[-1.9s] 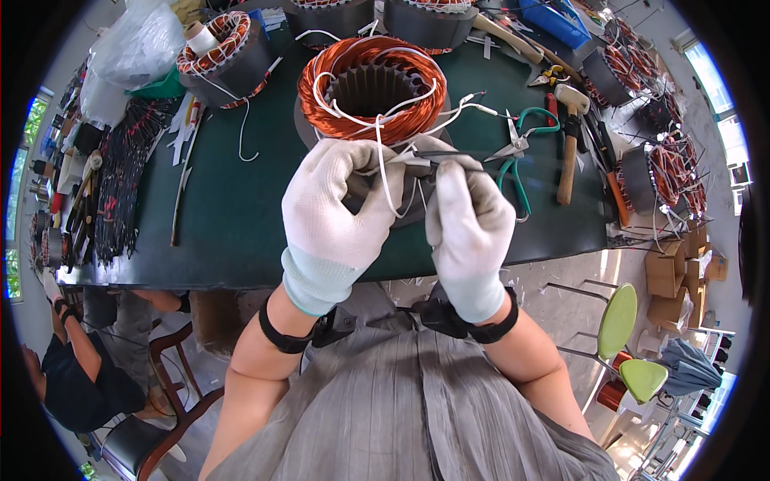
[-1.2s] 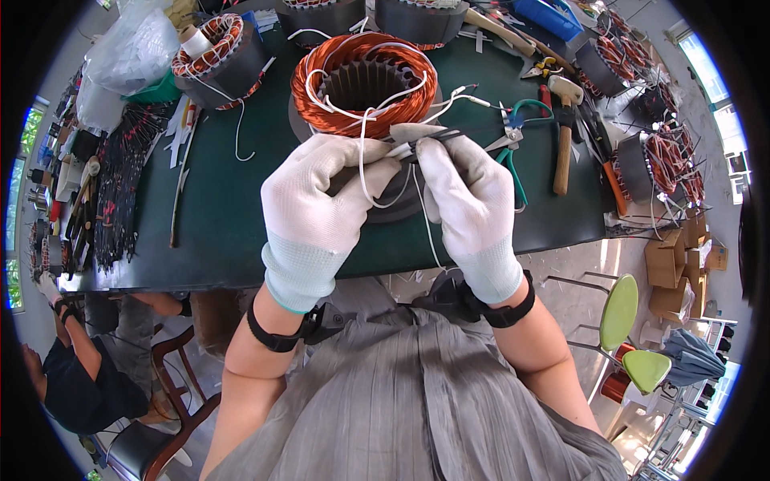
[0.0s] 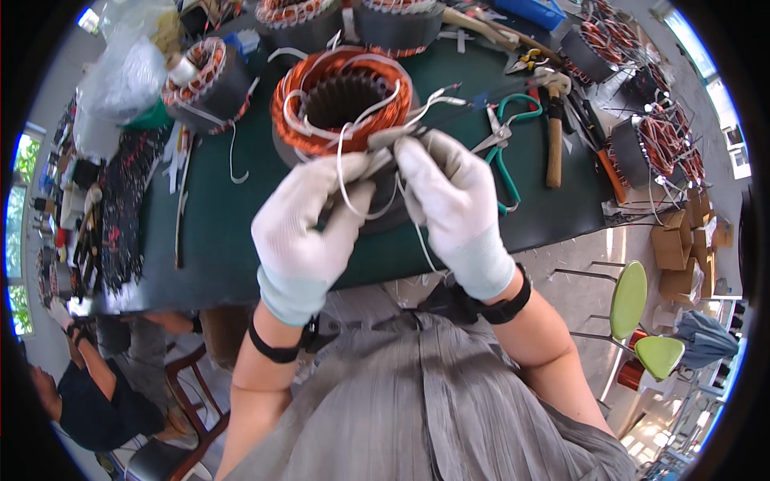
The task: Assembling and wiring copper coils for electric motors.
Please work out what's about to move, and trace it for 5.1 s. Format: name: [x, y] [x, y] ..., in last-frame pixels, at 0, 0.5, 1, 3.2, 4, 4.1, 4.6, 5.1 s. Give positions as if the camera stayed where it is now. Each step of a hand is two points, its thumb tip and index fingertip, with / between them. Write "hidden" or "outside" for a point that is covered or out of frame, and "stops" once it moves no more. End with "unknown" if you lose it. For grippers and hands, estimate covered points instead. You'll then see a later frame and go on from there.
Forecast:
stator with copper coils and white sleeves: [342, 108] [346, 116] [337, 138] [345, 109] stops
black lead wire with blue band: [463, 103] [428, 143] [470, 213] [444, 159] [488, 141] [488, 139] [493, 162] [424, 152]
black lead wire with blue band: hidden outside outside [530, 31] [478, 106] [478, 107] [493, 128] [424, 150]
left hand: [358, 189]/[358, 164] [344, 189]/[340, 188] [346, 224]/[343, 215] [342, 183]/[337, 179] [354, 178]/[352, 167] [358, 178]/[356, 164] [370, 181]/[368, 173] [362, 167]/[364, 163]
right hand: [402, 146]/[379, 152] [467, 160]/[453, 141] [381, 53]/[384, 68] [519, 68]/[497, 57] [403, 169]/[393, 158] [397, 168]/[390, 155] [419, 193]/[420, 170] [439, 162]/[435, 139]

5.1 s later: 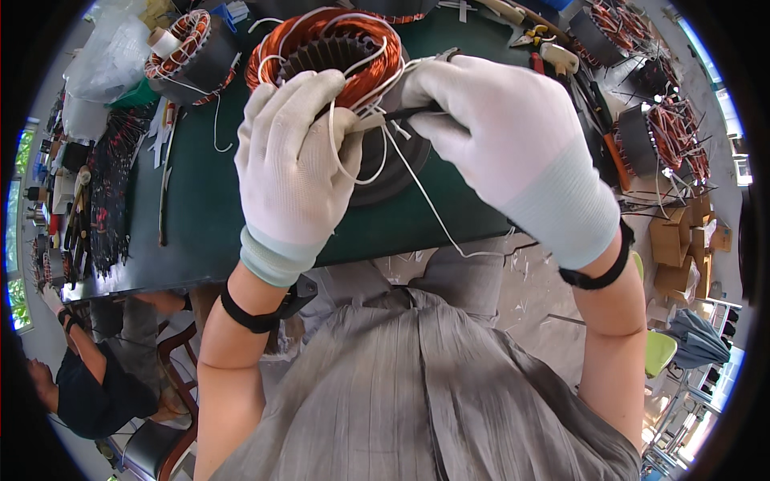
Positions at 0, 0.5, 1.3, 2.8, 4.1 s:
stator with copper coils and white sleeves: [327, 63] [329, 64] [332, 66] [326, 75] [313, 83]
black lead wire with blue band: [415, 112] [434, 107] [465, 100] hidden [424, 98]
black lead wire with blue band: [415, 108] [434, 103] [465, 95] hidden [422, 91]
white binding cord: [433, 210] [433, 210] [400, 206] [339, 97] [460, 176]
left hand: [347, 128]/[347, 123] [324, 127]/[323, 105] [338, 121]/[332, 113] [346, 159]/[346, 150] [251, 160]/[259, 143]
right hand: [432, 124]/[428, 98] [398, 112]/[387, 93] [446, 252]/[423, 248] [402, 108]/[377, 77] [543, 233]/[536, 206]

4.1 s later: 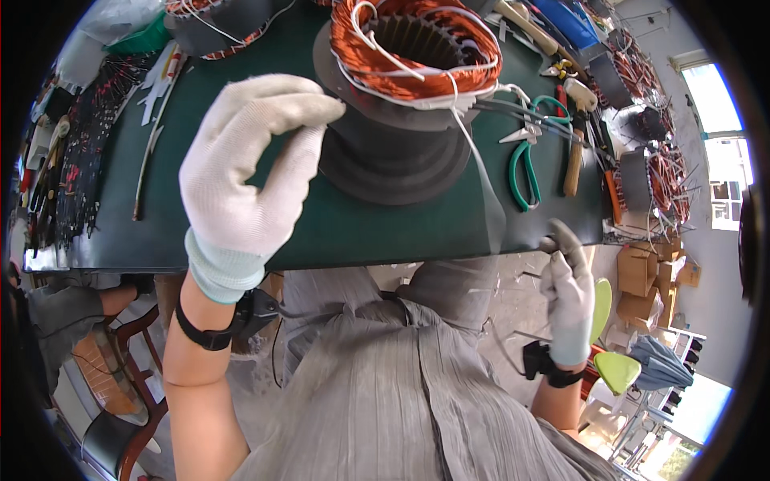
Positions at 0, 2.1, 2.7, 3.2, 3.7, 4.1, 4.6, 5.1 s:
stator with copper coils and white sleeves: [409, 60] [439, 59] [444, 52] [441, 64] [422, 48] [508, 80] stops
black lead wire with blue band: [529, 118] [523, 121] [512, 137] stops
black lead wire with blue band: [529, 111] [518, 112] [504, 125] [500, 120] stops
white binding cord: [487, 192] [397, 249] [459, 235] [417, 250] [505, 242] [498, 287] [498, 283] [429, 229]
left hand: [296, 129]/[321, 109] [436, 108]/[460, 101] [419, 108]/[455, 106] outside [405, 42]/[385, 22] outside [440, 18]/[440, 18] outside
right hand: [558, 258]/[550, 232] [573, 349]/[577, 334] [551, 348]/[544, 352] [501, 356]/[494, 358] [483, 347]/[475, 352] [473, 351]/[464, 354] [481, 344]/[470, 350] [478, 338]/[467, 346]

